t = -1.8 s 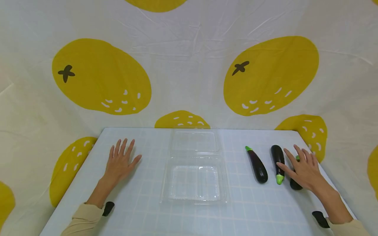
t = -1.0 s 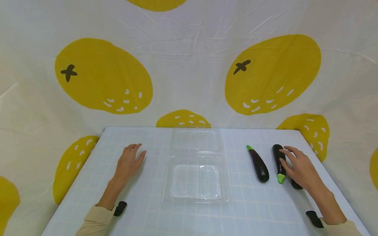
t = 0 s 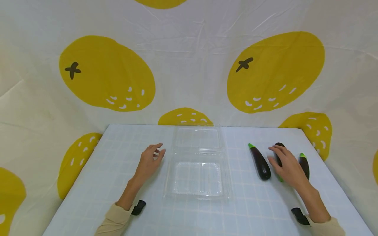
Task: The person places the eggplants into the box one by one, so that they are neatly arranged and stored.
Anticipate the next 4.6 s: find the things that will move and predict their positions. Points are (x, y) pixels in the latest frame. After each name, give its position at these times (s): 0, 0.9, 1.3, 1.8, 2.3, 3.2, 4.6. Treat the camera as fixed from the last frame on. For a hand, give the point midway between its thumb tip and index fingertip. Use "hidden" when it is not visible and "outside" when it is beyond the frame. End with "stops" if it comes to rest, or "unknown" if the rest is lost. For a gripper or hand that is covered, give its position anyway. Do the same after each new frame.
dark purple eggplant: (260, 162) (260, 162) (259, 160) (260, 161) (258, 160) (247, 155) (218, 160)
left hand: (162, 149) (172, 153) stops
right hand: (270, 155) (258, 159) (258, 159) (260, 162) (259, 160) (248, 156) (220, 163)

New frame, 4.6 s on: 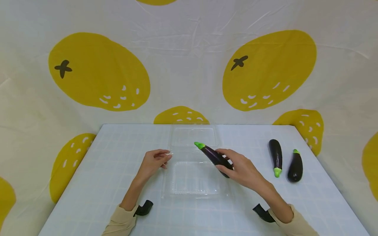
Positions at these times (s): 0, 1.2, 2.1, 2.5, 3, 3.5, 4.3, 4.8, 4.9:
dark purple eggplant: (215, 158) (196, 174) (193, 186) (193, 187) (196, 187) stops
right hand: (217, 162) (199, 178) (194, 188) (194, 189) (199, 184) (207, 175) (227, 161) (242, 156) (245, 155)

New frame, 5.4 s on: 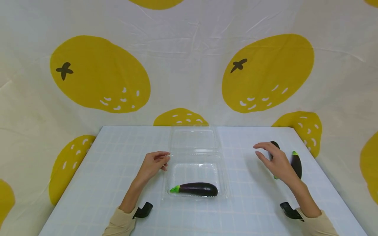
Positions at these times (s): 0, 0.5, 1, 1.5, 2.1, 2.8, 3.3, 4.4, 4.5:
dark purple eggplant: (272, 155) (272, 155) (272, 155) (274, 158) (274, 159) (270, 158) (267, 156) (263, 157) (262, 156)
right hand: (256, 152) (267, 152) (273, 153) (275, 156) (277, 160) (272, 159) (270, 158) (265, 157) (264, 157)

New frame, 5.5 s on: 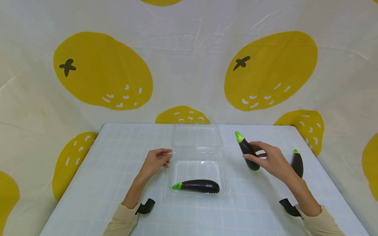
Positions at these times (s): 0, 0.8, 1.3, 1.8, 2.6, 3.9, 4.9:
dark purple eggplant: (248, 151) (225, 153) (213, 156) (203, 163) (198, 171) stops
right hand: (247, 153) (224, 155) (211, 160) (202, 165) (195, 174) (212, 164) (249, 154)

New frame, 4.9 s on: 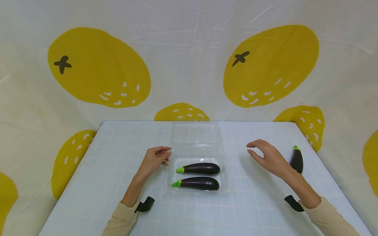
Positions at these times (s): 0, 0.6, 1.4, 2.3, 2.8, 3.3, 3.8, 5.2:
dark purple eggplant: (297, 162) (297, 162) (297, 162) (295, 162) (294, 163) (289, 159) (283, 157) (249, 149)
right hand: (248, 151) (269, 152) (291, 154) (299, 159) (297, 161) (291, 157) (283, 154) (250, 148)

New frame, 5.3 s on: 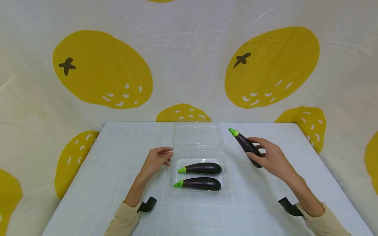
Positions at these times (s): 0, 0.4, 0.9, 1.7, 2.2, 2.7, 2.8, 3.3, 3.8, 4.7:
dark purple eggplant: (248, 147) (236, 146) (220, 145) (204, 152) (201, 156) (201, 158) (201, 158) (201, 159) stops
right hand: (248, 148) (236, 148) (223, 148) (206, 154) (202, 158) (203, 159) (202, 159) (202, 161) (202, 162) (210, 156)

